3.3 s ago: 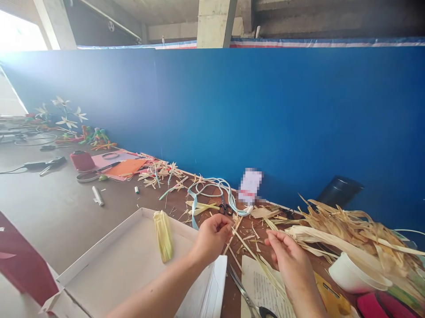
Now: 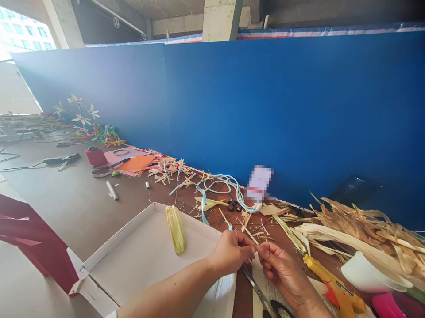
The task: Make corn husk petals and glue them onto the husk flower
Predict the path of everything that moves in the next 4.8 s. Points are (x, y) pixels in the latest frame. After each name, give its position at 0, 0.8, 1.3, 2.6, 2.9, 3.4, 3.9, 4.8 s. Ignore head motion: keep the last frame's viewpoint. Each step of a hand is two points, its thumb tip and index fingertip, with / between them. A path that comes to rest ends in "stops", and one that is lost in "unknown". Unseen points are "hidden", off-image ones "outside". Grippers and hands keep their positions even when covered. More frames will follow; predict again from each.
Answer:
pale green husk strip with twisted end: (262, 249) (267, 254) (267, 255) (258, 267) stops
flat tan corn husk piece: (272, 210) (272, 210) (272, 210) (272, 210) (272, 208) (279, 204) (257, 210) (266, 219)
left hand: (255, 250)/(256, 253) (257, 240)/(256, 244) (252, 213)/(248, 219) (251, 215)/(254, 210) (251, 217)/(256, 215) (250, 208)/(252, 210) (257, 213)/(253, 218) (261, 220)/(257, 223)
right hand: (258, 245)/(262, 255) (272, 237)/(272, 229) (271, 244)/(270, 244) (300, 216)/(297, 214) (264, 213)/(263, 208) (275, 215)/(273, 213) (274, 218)/(274, 217) (267, 221)/(264, 217)

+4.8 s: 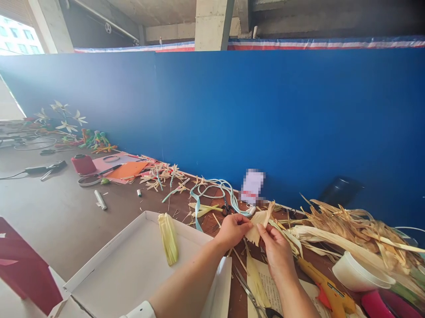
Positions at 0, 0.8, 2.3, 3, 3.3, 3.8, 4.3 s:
flat tan corn husk piece: (260, 223) (268, 224) (291, 223) (280, 222) (267, 223) (256, 221) (264, 219)
left hand: (254, 224)/(250, 228) (245, 222)/(249, 218) (247, 243)/(251, 241) (234, 227)/(237, 227) (234, 214)/(238, 207) (249, 225)/(246, 227) (248, 226)/(251, 226)
right hand: (259, 225)/(257, 221) (266, 225)/(262, 224) (288, 224)/(285, 230) (277, 223)/(275, 226) (265, 225)/(265, 227) (257, 227)/(254, 224) (255, 227)/(257, 229)

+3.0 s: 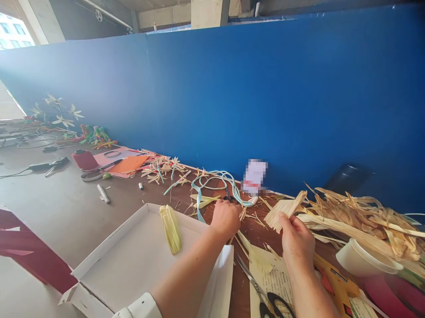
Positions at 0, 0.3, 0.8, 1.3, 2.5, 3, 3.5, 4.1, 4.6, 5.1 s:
flat tan corn husk piece: (284, 211) (270, 212) (259, 210) (267, 208) (276, 214) (279, 215) (280, 214) (275, 213) (270, 210) (274, 210)
left hand: (236, 217)/(239, 217) (235, 204)/(240, 198) (251, 214)/(248, 216) (250, 216)/(253, 216) (260, 223)/(266, 219) (263, 229)/(265, 225) (262, 219)/(261, 223) (267, 228)/(261, 226) (257, 218)/(256, 224) (261, 220)/(255, 218)
right hand: (281, 212)/(278, 215) (268, 214)/(267, 217) (259, 217)/(256, 213) (258, 217)/(260, 219) (266, 214)/(265, 217) (266, 213)/(265, 213) unknown

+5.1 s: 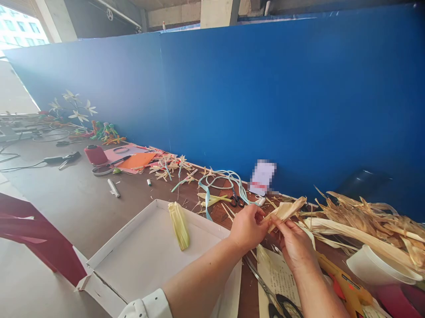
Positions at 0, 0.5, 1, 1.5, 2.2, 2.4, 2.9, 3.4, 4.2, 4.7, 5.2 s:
left hand: (270, 221)/(264, 218) (266, 226)/(267, 219) (265, 219)/(265, 217) (264, 220)/(264, 220) (265, 224)/(269, 221) (262, 216)/(264, 218) (269, 223)/(266, 224) (266, 220)/(265, 220) (263, 221)/(268, 220) (273, 226)/(269, 228) (272, 229)/(269, 228)
right hand: (272, 215)/(271, 213) (272, 216)/(272, 217) (269, 217)/(268, 215) (268, 216)/(266, 215) (276, 217)/(276, 219) (276, 216)/(276, 218) (275, 217)/(275, 214) (275, 218)/(272, 215) (275, 219)/(272, 221) (274, 216)/(271, 219) (273, 216)/(274, 223)

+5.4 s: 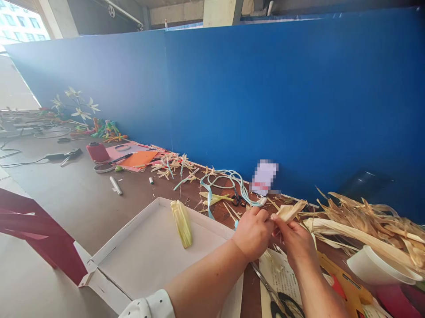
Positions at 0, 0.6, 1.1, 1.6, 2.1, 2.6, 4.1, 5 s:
left hand: (274, 229)/(271, 228) (270, 227)/(271, 226) (274, 228)/(270, 226) (270, 228)/(270, 227) (273, 227)/(270, 226) (275, 226)/(271, 227) (266, 222)/(267, 222) (270, 227)/(267, 227)

